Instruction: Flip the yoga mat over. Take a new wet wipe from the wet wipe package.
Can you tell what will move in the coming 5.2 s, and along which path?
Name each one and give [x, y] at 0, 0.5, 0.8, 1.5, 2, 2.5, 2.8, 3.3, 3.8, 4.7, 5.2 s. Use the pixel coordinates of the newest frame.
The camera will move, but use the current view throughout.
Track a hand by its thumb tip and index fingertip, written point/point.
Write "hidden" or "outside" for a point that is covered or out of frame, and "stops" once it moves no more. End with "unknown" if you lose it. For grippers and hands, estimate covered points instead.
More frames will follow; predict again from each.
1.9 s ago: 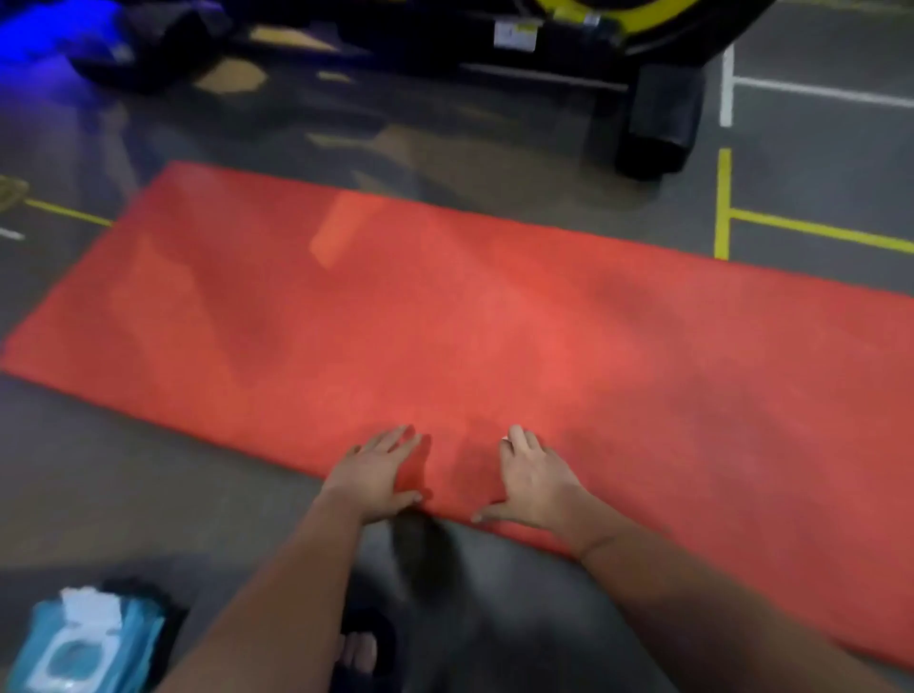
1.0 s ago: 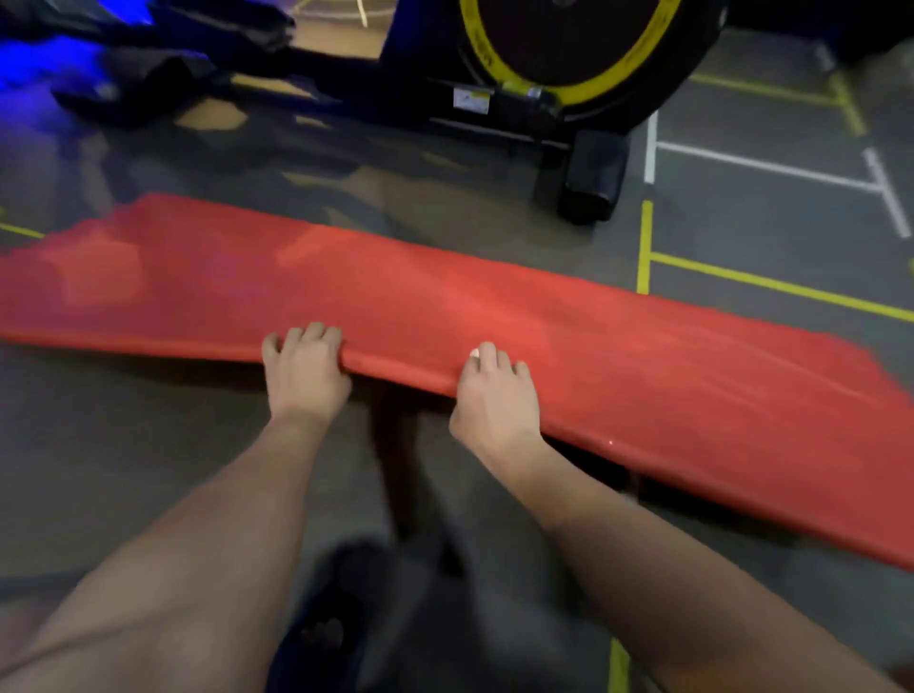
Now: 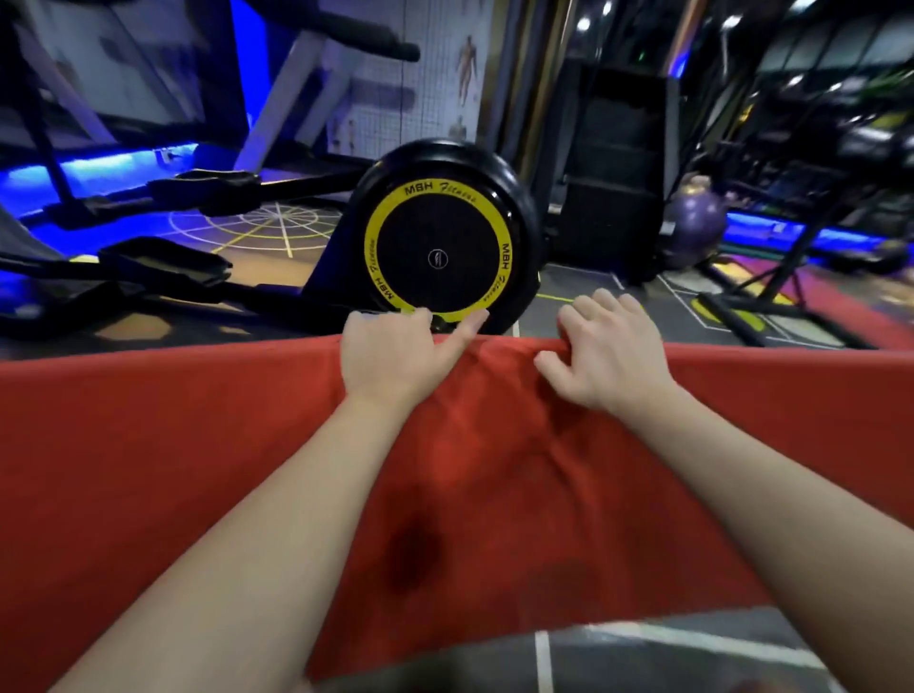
red yoga mat: [471, 479] [473, 555] [455, 609] [416, 594] [459, 561] [645, 617] [666, 637] [673, 654] [672, 673] [316, 625] [316, 625]
left hand: [476, 313]/[416, 351] [512, 420]/[478, 419] [454, 537]/[437, 508] outside outside/[344, 663] outside/[519, 657] outside outside/[428, 681] outside outside outside
right hand: [544, 345]/[578, 340] [569, 511]/[581, 506] [511, 582]/[521, 571] outside outside/[516, 653] outside outside outside outside outside outside

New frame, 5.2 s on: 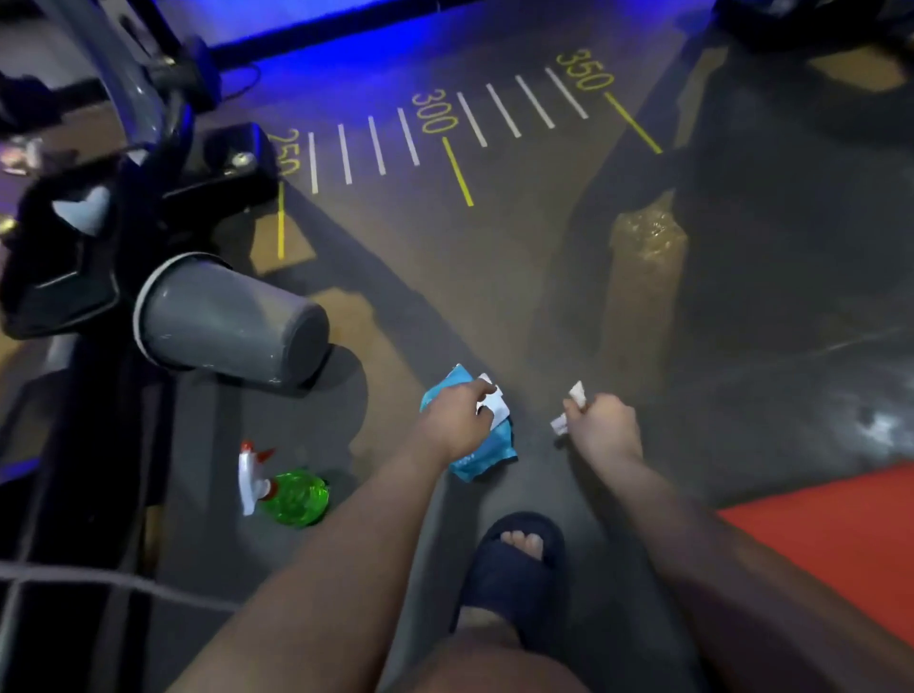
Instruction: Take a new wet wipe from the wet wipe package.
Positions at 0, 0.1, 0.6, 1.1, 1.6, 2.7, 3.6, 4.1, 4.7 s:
blue wet wipe package: [471, 424] [470, 424] [460, 422] [460, 425] [466, 423] [476, 405] [512, 419] [506, 408] [503, 406]
folded white wet wipe: hidden hidden hidden hidden hidden [513, 366] [537, 351] [531, 362] [594, 350]
left hand: [477, 410]/[489, 392] [467, 409]/[479, 394] [424, 438]/[429, 423] [437, 427]/[426, 416] [432, 427]/[435, 401] [477, 389]/[475, 395] [487, 333]/[483, 330] [510, 415]/[500, 411] [477, 409]/[482, 410]
right hand: [570, 400]/[583, 421] [559, 403]/[570, 419] [462, 429]/[459, 411] [461, 414]/[459, 414] [464, 414]/[471, 412] [548, 348]/[543, 347] [607, 285]/[605, 286] [559, 320]/[557, 299] [642, 294]/[649, 266]

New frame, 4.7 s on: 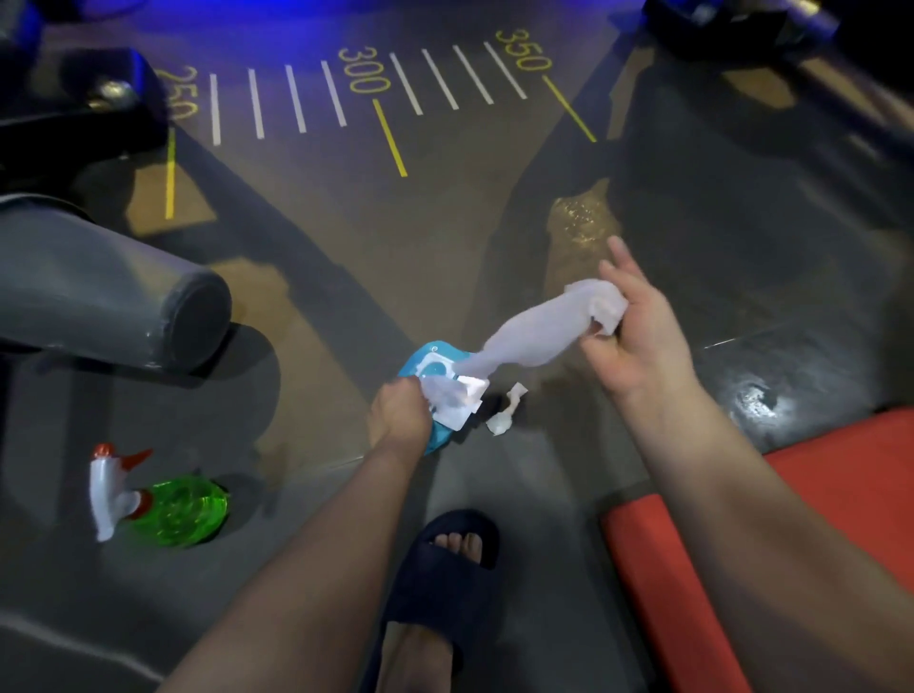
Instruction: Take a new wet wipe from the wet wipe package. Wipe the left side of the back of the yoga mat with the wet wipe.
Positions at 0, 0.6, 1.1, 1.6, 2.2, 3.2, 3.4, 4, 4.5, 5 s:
folded white wet wipe: [543, 329] [772, 354] outside outside outside outside outside outside outside outside
left hand: [409, 397]/[415, 398] [691, 273]/[673, 243] outside outside outside outside outside outside outside [850, 481]/[845, 462]
right hand: [596, 268]/[605, 237] [825, 285]/[837, 231] outside outside outside outside outside outside outside outside

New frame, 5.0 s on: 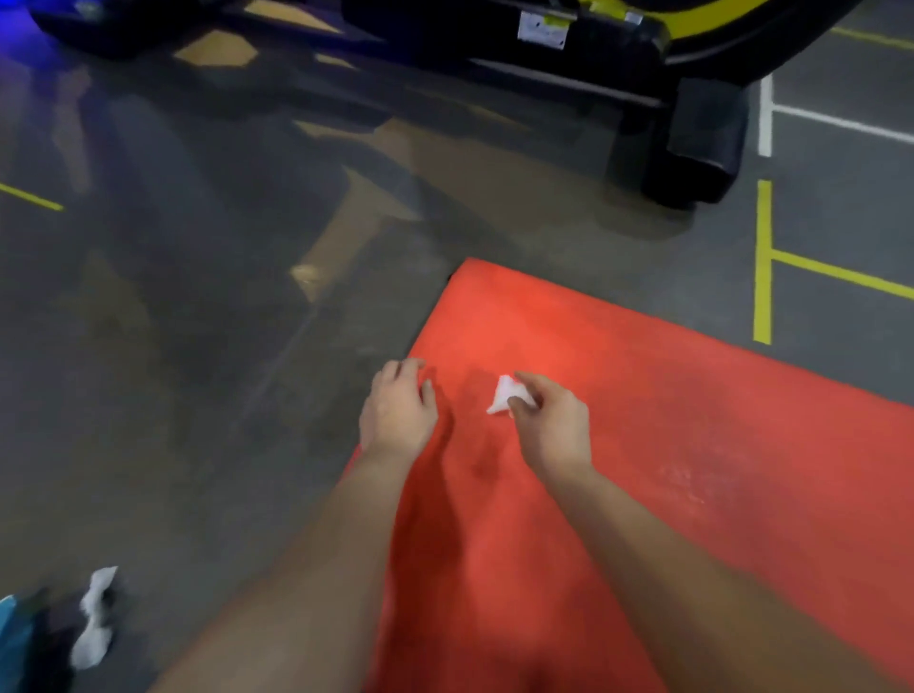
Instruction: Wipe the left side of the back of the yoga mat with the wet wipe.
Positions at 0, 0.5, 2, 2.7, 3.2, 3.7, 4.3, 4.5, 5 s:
folded white wet wipe: [510, 394] [475, 260] [460, 284] [480, 271] [478, 284] [460, 310] [438, 343] [433, 356] [413, 385]
left hand: [425, 385]/[421, 367] [446, 375]/[438, 345] [444, 370]/[436, 342] [469, 276]/[475, 279] [469, 288]/[475, 294] [433, 329]/[466, 303] [422, 351]/[436, 352] [420, 363]/[437, 361] [405, 389]/[423, 387]
right hand: [519, 401]/[516, 377] [482, 267]/[480, 259] [508, 360]/[532, 328] [514, 354]/[534, 324] [514, 353]/[533, 320] [465, 417]/[524, 382] [427, 473]/[522, 392] [428, 480]/[519, 392] [423, 514]/[509, 415]

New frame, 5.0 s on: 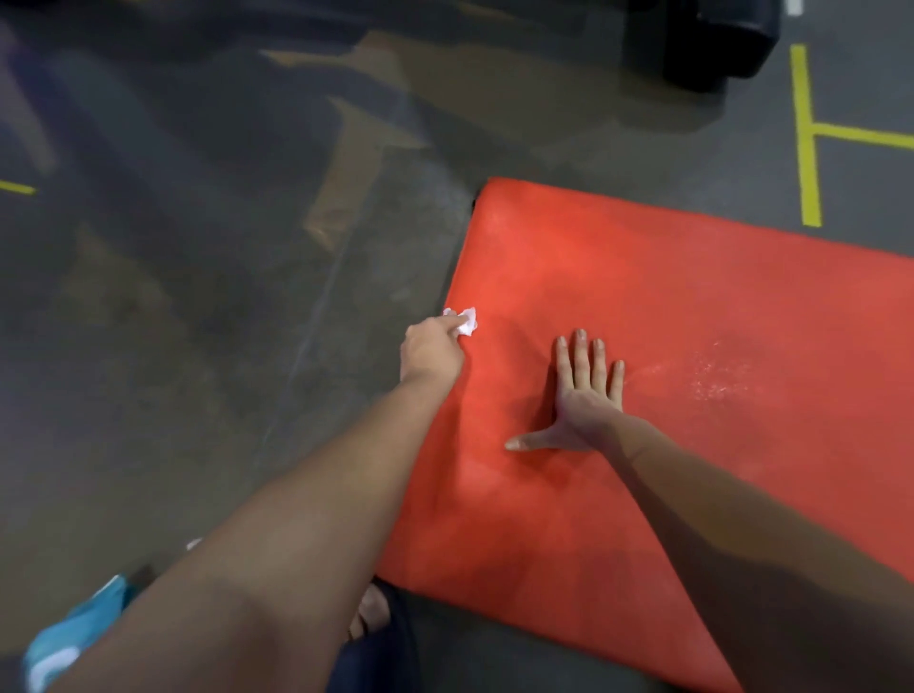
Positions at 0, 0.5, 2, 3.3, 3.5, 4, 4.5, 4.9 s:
folded white wet wipe: [463, 321] [469, 365] [430, 467] [419, 599] [411, 631] [424, 618] [453, 483] [465, 429]
left hand: [454, 328]/[471, 323] [462, 368]/[473, 359] [420, 478]/[431, 462] [417, 602]/[426, 603] [413, 636]/[416, 640] [424, 623]/[431, 637] [448, 486]/[454, 490] [462, 436]/[472, 437]
right hand: [500, 446]/[566, 338] [500, 500]/[566, 378] [502, 503]/[559, 380] [503, 507]/[560, 381] [502, 505]/[559, 381] [499, 504]/[559, 381] [503, 500]/[561, 378] [505, 482]/[559, 380]

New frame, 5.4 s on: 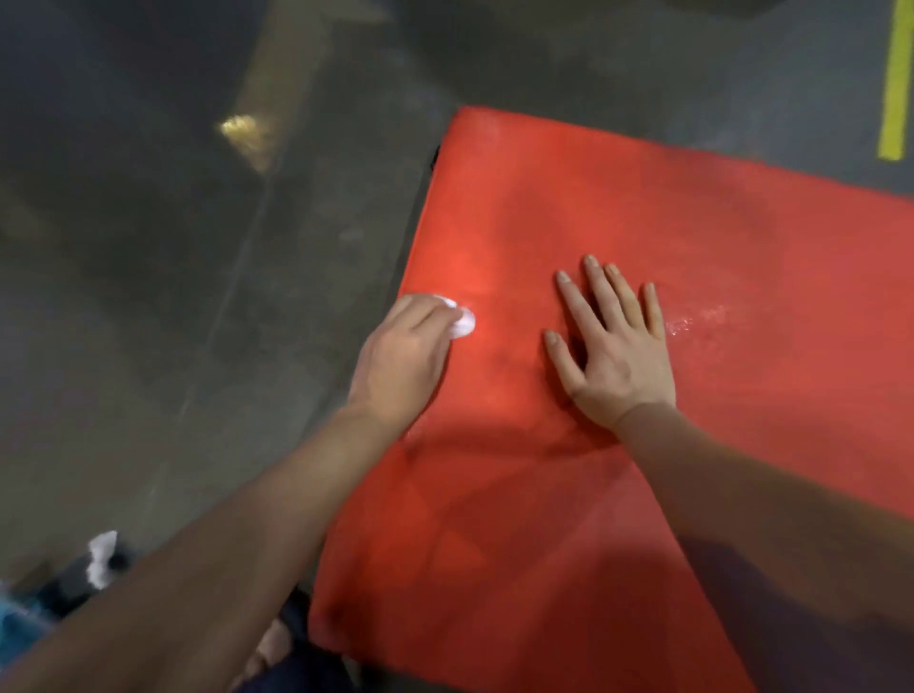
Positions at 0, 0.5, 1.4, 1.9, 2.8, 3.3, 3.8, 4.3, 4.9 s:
folded white wet wipe: [460, 319] [480, 203] [512, 118] [523, 115] [488, 236] [468, 275] [471, 338] [460, 407] [431, 505]
left hand: [451, 321]/[458, 318] [473, 210]/[481, 209] [511, 119]/[518, 127] [503, 137]/[522, 143] [470, 258]/[490, 240] [431, 306]/[478, 301] [455, 360]/[472, 349] [442, 419]/[450, 411] [417, 514]/[430, 506]
right hand: [556, 333]/[570, 273] [557, 333]/[574, 271] [558, 335]/[572, 271] [561, 335]/[573, 272] [557, 332]/[569, 264] [515, 524]/[623, 417] [508, 533]/[609, 420] stops

